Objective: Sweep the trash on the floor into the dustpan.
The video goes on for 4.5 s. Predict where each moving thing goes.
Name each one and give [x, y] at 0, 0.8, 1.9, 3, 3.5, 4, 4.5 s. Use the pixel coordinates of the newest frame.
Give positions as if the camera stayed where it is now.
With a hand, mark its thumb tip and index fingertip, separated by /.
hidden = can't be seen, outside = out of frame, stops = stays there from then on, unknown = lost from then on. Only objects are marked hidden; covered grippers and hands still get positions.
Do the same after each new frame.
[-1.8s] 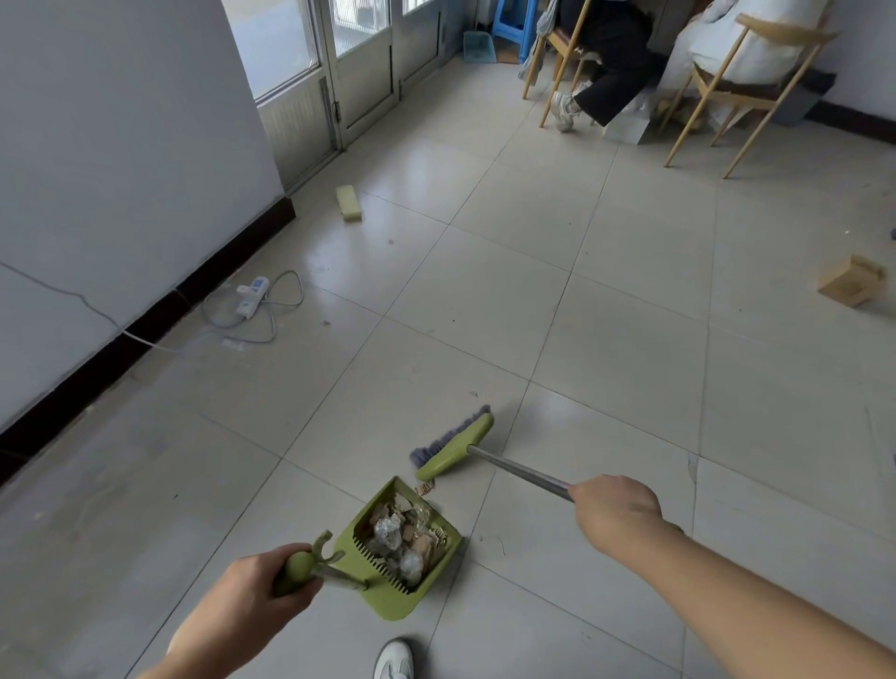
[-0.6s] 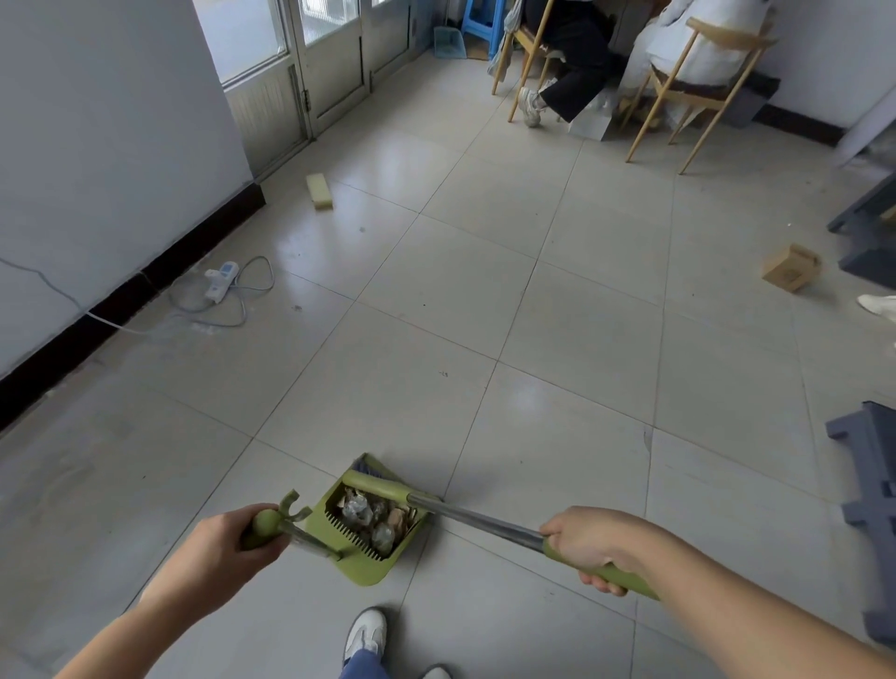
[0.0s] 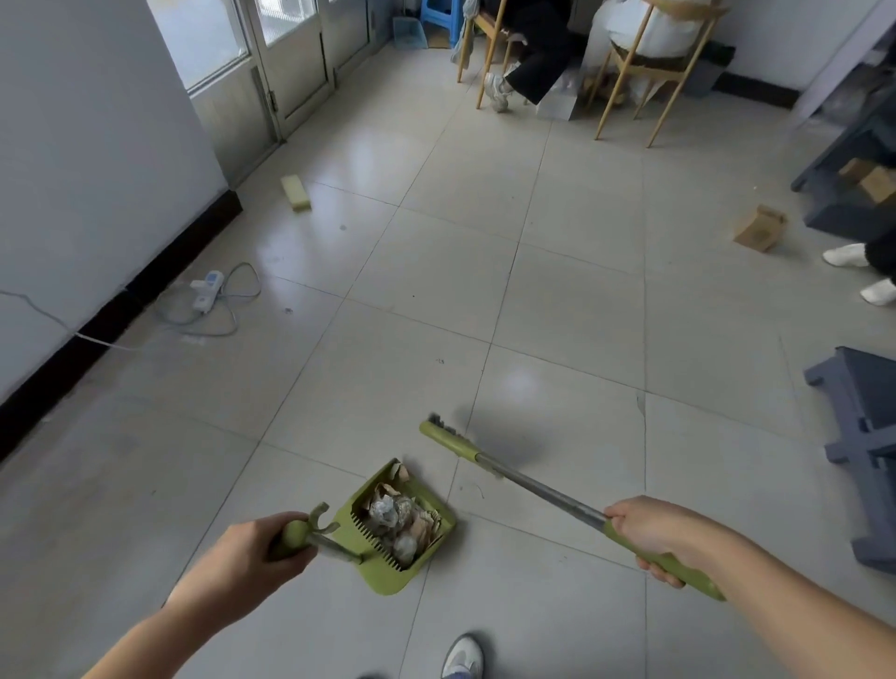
green long-handled dustpan: [389, 532] [370, 562] [322, 557] [331, 528] [330, 548] [328, 534] [330, 515]
green broom with metal shaft: [525, 482] [461, 556] [435, 492] [446, 498] [400, 463] [428, 466] [453, 468]
pile of crumpled paper and plastic scraps: [398, 521] [378, 550] [332, 546] [335, 514] [341, 537] [336, 525] [332, 502]
left hand: [312, 555]/[317, 544] [301, 576]/[306, 570] [233, 626]/[239, 610] [259, 590]/[264, 576] [273, 607]/[278, 594] [273, 589]/[275, 581] [268, 573]/[270, 567]
right hand: [621, 514]/[606, 515] [554, 599]/[542, 607] [512, 538]/[507, 527] [551, 511]/[537, 508] [497, 488]/[485, 485] [542, 482]/[525, 479] [568, 472]/[549, 476]

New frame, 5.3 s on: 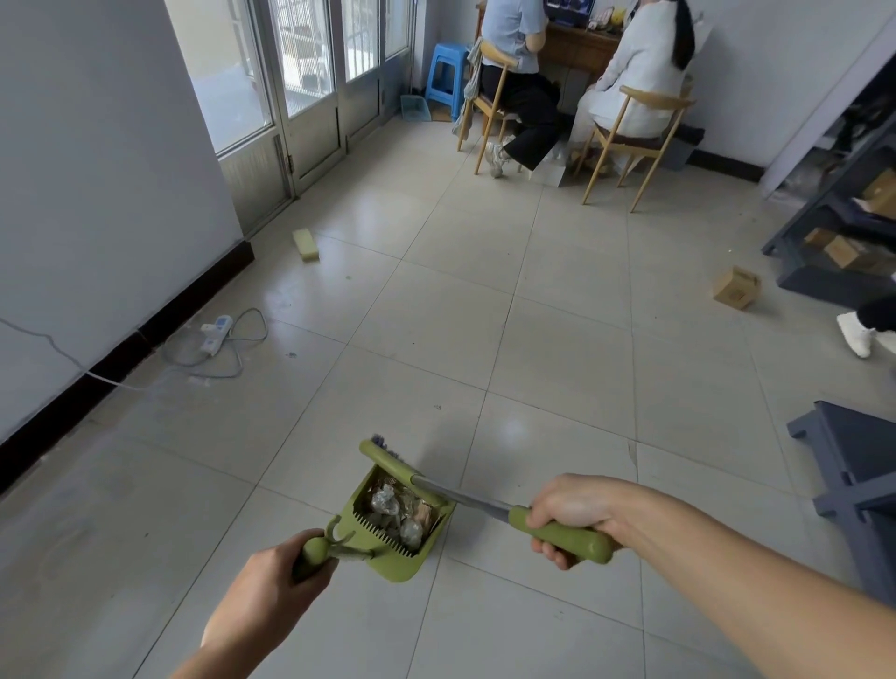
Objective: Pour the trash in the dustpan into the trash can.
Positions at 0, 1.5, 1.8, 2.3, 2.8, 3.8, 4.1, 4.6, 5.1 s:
green long-handled dustpan: [392, 525] [566, 448] [574, 420] [590, 355] [596, 325] [661, 283] [688, 274] [701, 257] [695, 217]
green broom with metal shaft: [465, 500] [649, 417] [658, 390] [665, 327] [671, 297] [731, 258] [756, 252] [759, 234] [750, 192]
pile of crumpled paper and plastic scraps: [400, 512] [575, 445] [580, 417] [601, 352] [609, 319] [675, 278] [701, 269] [714, 251] [709, 209]
left hand: [336, 564]/[341, 560] [525, 403]/[523, 407] [536, 373]/[535, 377] [561, 312]/[559, 315] [572, 282]/[569, 285] [639, 242]/[638, 246] [665, 235]/[665, 239] [681, 218]/[680, 220] [683, 181]/[680, 183]
right hand: [537, 528]/[531, 531] [702, 416]/[706, 429] [706, 391]/[711, 403] [716, 329]/[715, 342] [723, 299]/[724, 306] [780, 259]/[782, 267] [805, 252]/[805, 259] [805, 233]/[804, 238] [789, 189]/[787, 196]

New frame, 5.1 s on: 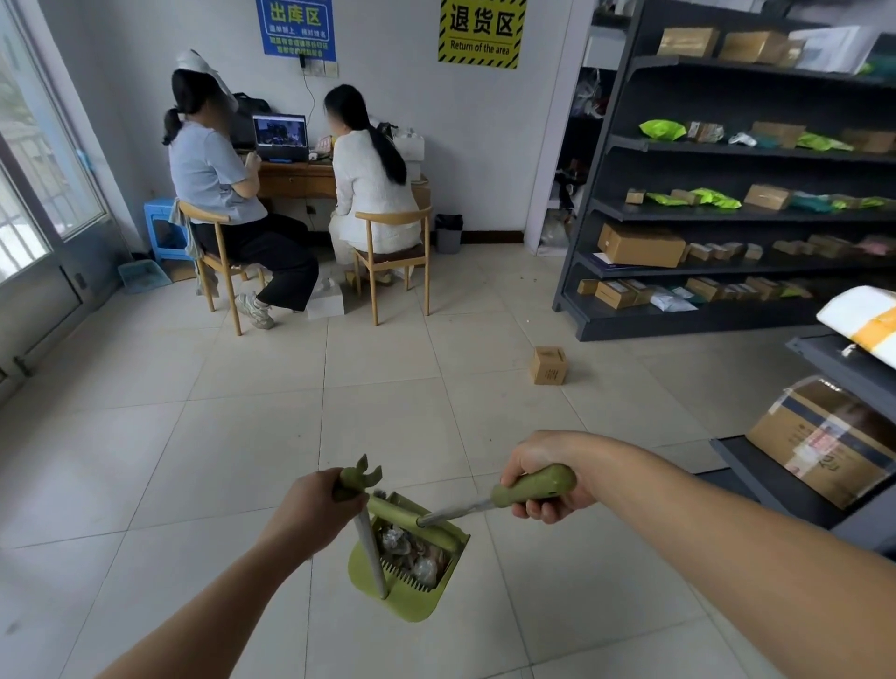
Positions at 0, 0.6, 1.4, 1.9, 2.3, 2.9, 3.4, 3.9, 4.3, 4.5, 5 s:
green long-handled dustpan: [403, 557] [392, 480] [438, 407] [459, 372] [456, 351] [440, 309] [439, 297] [457, 277] [472, 261] [474, 257] [471, 245]
green broom with metal shaft: [459, 511] [440, 435] [476, 367] [492, 333] [486, 317] [468, 281] [463, 268] [478, 250] [491, 235] [493, 231] [490, 218]
pile of crumpled paper and plastic scraps: [413, 554] [402, 479] [445, 406] [464, 370] [462, 350] [446, 309] [444, 297] [461, 277] [475, 260] [478, 257] [475, 245]
left hand: [362, 493]/[360, 496] [356, 417]/[354, 423] [405, 359]/[403, 364] [428, 330]/[425, 334] [428, 312]/[426, 315] [420, 277]/[417, 280] [418, 265]/[417, 268] [436, 248]/[435, 251] [452, 234]/[450, 237] [455, 231]/[452, 233] [456, 220]/[454, 223]
right hand: [511, 486]/[514, 502] [482, 414]/[485, 430] [505, 348]/[508, 360] [518, 316]/[522, 327] [512, 302]/[514, 310] [491, 269]/[491, 277] [483, 258]/[484, 264] [493, 242]/[495, 246] [505, 228]/[506, 232] [508, 225]/[509, 228] [506, 213]/[507, 215]

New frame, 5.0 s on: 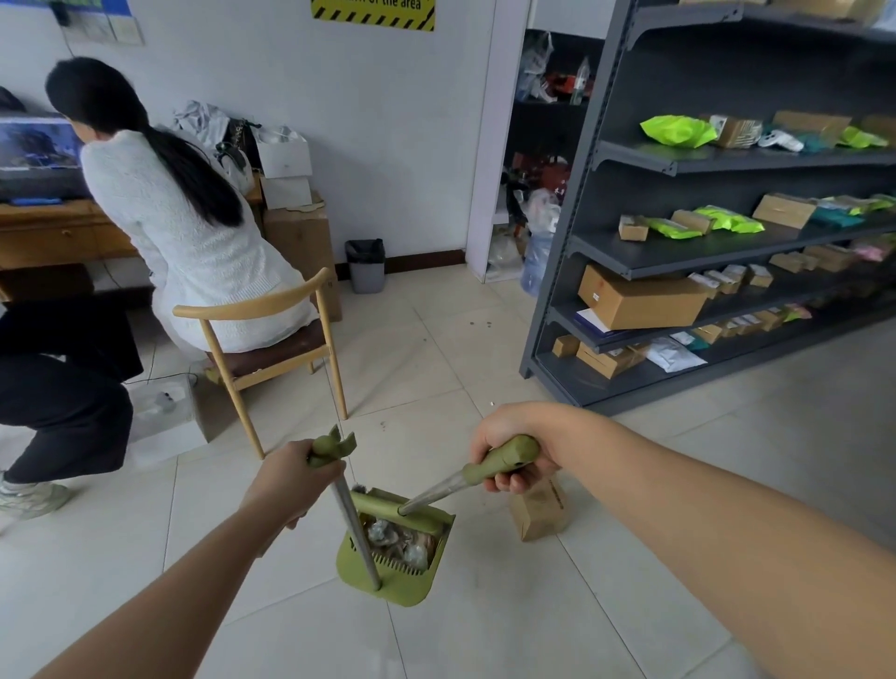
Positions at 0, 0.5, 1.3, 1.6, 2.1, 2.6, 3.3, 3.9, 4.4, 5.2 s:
green long-handled dustpan: [389, 546] [357, 470] [393, 386] [416, 348] [428, 316] [418, 279] [405, 246] [417, 227] [430, 211] [421, 193]
green broom with metal shaft: [437, 491] [399, 421] [431, 345] [450, 308] [457, 278] [442, 246] [426, 217] [436, 202] [448, 190] [436, 175]
pile of crumpled paper and plastic scraps: [400, 543] [367, 467] [401, 385] [422, 346] [433, 315] [423, 278] [410, 246] [421, 226] [433, 211] [424, 192]
left hand: [337, 462]/[332, 472] [322, 398]/[316, 405] [362, 336]/[358, 341] [384, 305]/[381, 311] [398, 279]/[394, 284] [395, 247]/[391, 252] [386, 220]/[383, 224] [397, 205]/[395, 209] [410, 190]/[408, 194] [403, 175]/[401, 178]
right hand: [481, 462]/[486, 481] [443, 398]/[443, 411] [469, 329]/[470, 338] [479, 295]/[482, 304] [485, 266]/[487, 273] [467, 237]/[469, 241] [448, 210]/[449, 214] [456, 194]/[457, 198] [465, 182]/[465, 189] [451, 167]/[451, 174]

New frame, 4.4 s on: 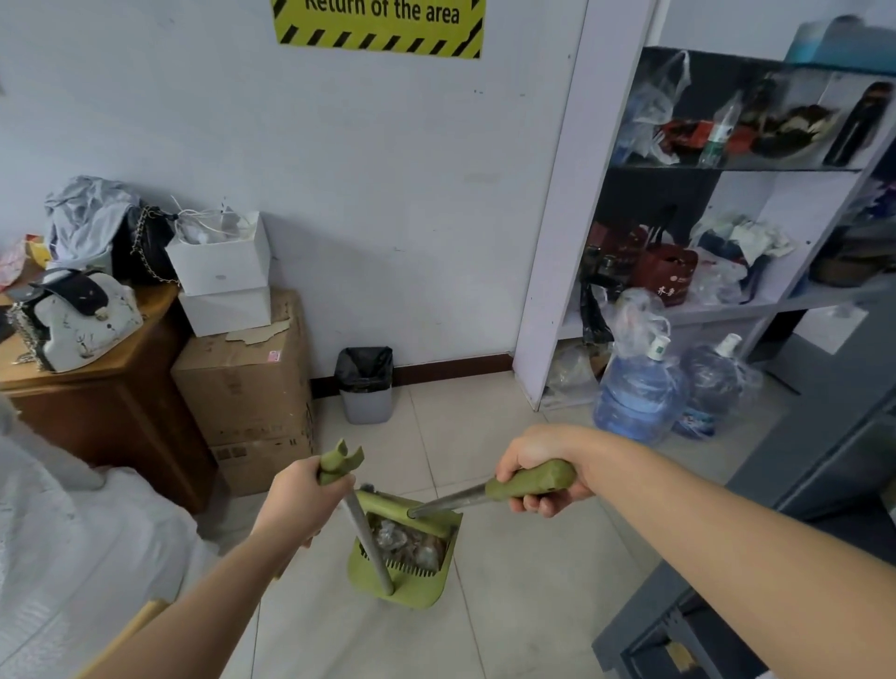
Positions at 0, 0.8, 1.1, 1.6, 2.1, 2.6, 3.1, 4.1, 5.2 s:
green long-handled dustpan: [399, 549] [403, 421] [392, 381] [384, 354] [398, 317] [409, 292] [407, 282] [383, 261] [402, 247]
green broom with metal shaft: [452, 501] [441, 385] [426, 349] [416, 323] [428, 291] [435, 272] [432, 264] [410, 248] [440, 234]
pile of crumpled paper and plastic scraps: [409, 545] [411, 419] [400, 379] [390, 351] [402, 314] [413, 291] [410, 280] [385, 261] hidden
left hand: [351, 473]/[343, 487] [367, 372]/[362, 381] [360, 341]/[356, 348] [353, 320]/[349, 325] [369, 292]/[366, 296] [381, 272]/[380, 276] [380, 266]/[379, 268] [373, 250]/[369, 253] [410, 242]/[403, 246]
right hand: [506, 478]/[506, 493] [478, 369]/[479, 381] [460, 335]/[460, 346] [447, 310]/[446, 320] [455, 276]/[451, 287] [462, 258]/[458, 269] [458, 252]/[453, 262] [436, 238]/[431, 246] [461, 233]/[458, 228]

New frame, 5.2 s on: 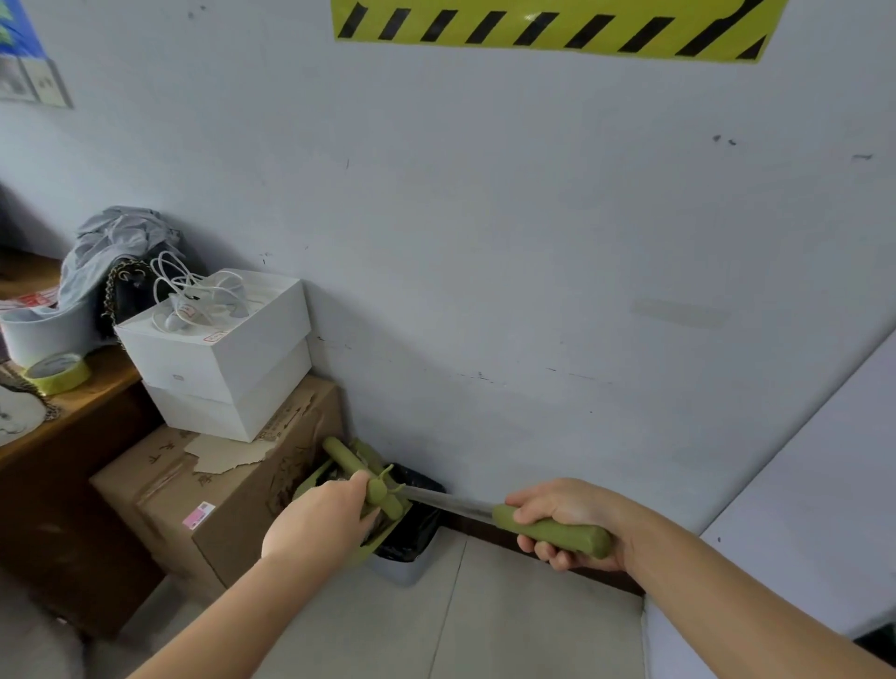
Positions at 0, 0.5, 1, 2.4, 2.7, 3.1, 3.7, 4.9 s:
green long-handled dustpan: [357, 501] [371, 483] [394, 477] [450, 451] [452, 448] [461, 445] [471, 434] [473, 426]
green broom with metal shaft: [455, 505] [460, 493] [466, 488] [571, 463] [576, 458] [572, 457] [570, 458] [557, 471]
pile of crumpled paper and plastic scraps: hidden hidden hidden [459, 440] [461, 437] [471, 433] [482, 430] [500, 437]
left hand: [381, 494]/[368, 491] [399, 470]/[385, 474] [415, 463]/[403, 459] [529, 495]/[543, 479] [535, 488]/[550, 481] [550, 477]/[560, 476] [585, 459]/[593, 467] [584, 433]/[604, 438]
right hand: [517, 519]/[507, 510] [522, 509]/[509, 491] [524, 505]/[509, 490] [633, 508]/[618, 498] [647, 508]/[635, 497] [653, 534]/[618, 513] [655, 527]/[625, 496] [643, 527]/[623, 500]

